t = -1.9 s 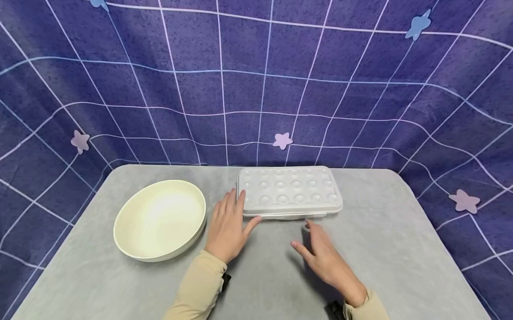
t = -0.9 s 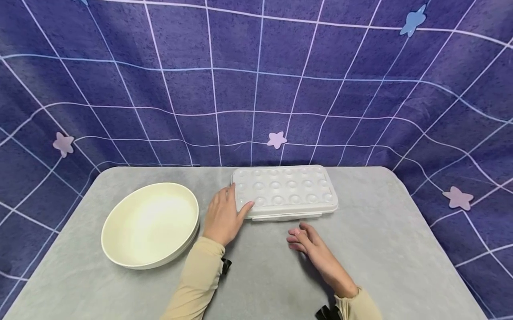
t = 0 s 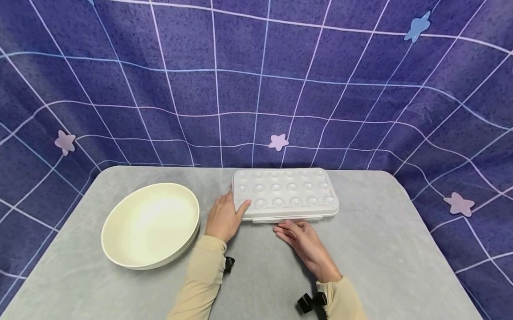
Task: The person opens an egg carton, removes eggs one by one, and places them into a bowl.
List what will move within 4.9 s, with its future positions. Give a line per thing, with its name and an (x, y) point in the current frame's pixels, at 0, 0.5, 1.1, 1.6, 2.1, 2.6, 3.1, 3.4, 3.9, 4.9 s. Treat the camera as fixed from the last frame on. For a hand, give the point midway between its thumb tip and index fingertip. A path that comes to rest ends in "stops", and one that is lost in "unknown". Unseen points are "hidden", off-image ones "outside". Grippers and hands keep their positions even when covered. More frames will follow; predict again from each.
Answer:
right hand: (280, 222) (281, 219) (281, 220) (281, 221) (280, 222) (283, 221) (282, 220) (284, 217) (282, 221) (289, 214)

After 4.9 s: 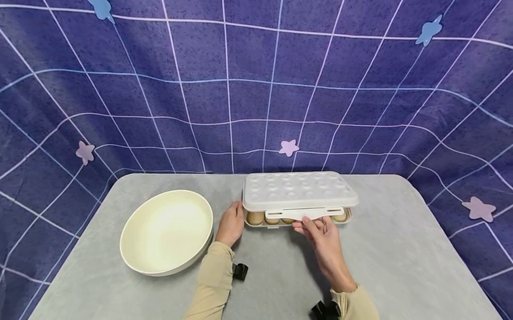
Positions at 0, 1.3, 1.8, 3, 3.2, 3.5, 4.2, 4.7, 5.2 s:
white plastic egg carton lid: (299, 189) (297, 159) (294, 155) stops
left hand: (238, 204) (240, 214) (239, 215) (240, 213) (239, 212) (240, 214) (240, 213) (239, 208) (239, 206)
right hand: (301, 219) (301, 161) (295, 150) (295, 157) (298, 171) (299, 197) (292, 205) (289, 206) (281, 212)

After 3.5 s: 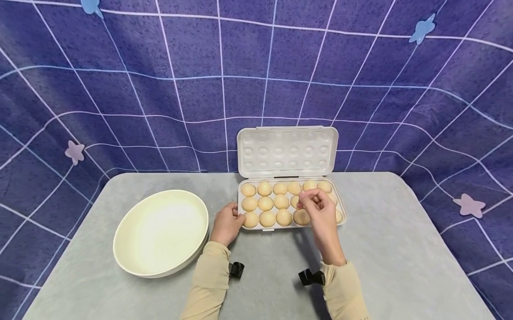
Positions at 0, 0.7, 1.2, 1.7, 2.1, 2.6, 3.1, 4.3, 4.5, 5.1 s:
left hand: (236, 213) (237, 211) (235, 206) (235, 205) (233, 205) (232, 208) (211, 209) (136, 212) (123, 214) (109, 220)
right hand: (295, 195) (288, 203) (285, 204) (278, 210) (273, 217) (273, 219) (268, 222) (263, 223) stops

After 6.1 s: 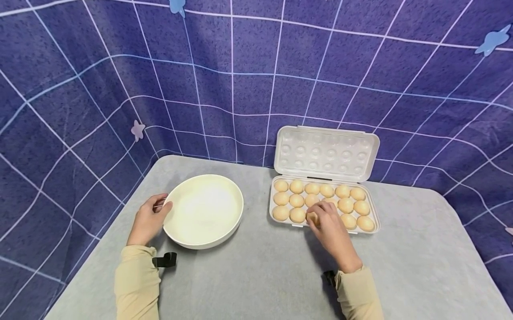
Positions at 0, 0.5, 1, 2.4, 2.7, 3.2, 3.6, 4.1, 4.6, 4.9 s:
light brown egg: (313, 217) (313, 216) (312, 215) (237, 205) (227, 208) (221, 211) (218, 211) (215, 211) (222, 207) (222, 207)
right hand: (303, 216) (304, 214) (303, 213) (231, 205) (220, 208) (216, 212) (214, 211) (216, 208) (239, 208) (257, 207)

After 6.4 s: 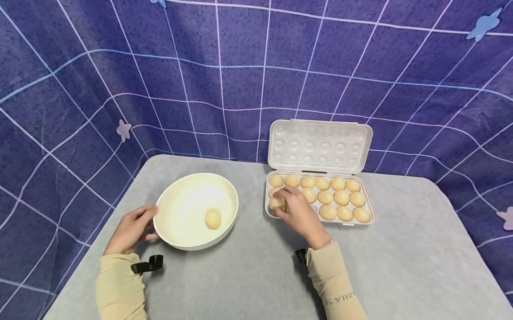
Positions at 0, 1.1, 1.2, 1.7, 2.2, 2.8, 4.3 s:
light brown egg: (277, 205) (259, 201) (253, 201) (230, 204) (223, 208) (217, 211) (224, 208)
right hand: (268, 203) (251, 201) (247, 200) (224, 205) (219, 210) (215, 212) (266, 192)

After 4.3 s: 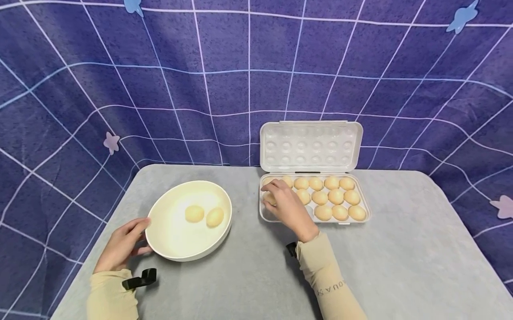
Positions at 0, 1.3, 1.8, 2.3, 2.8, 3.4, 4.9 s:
light brown egg: (269, 198) (269, 197) (266, 196) (261, 197) (255, 200) (236, 204) (212, 216)
right hand: (258, 196) (263, 196) (260, 196) (255, 198) (248, 201) (229, 206) (211, 215)

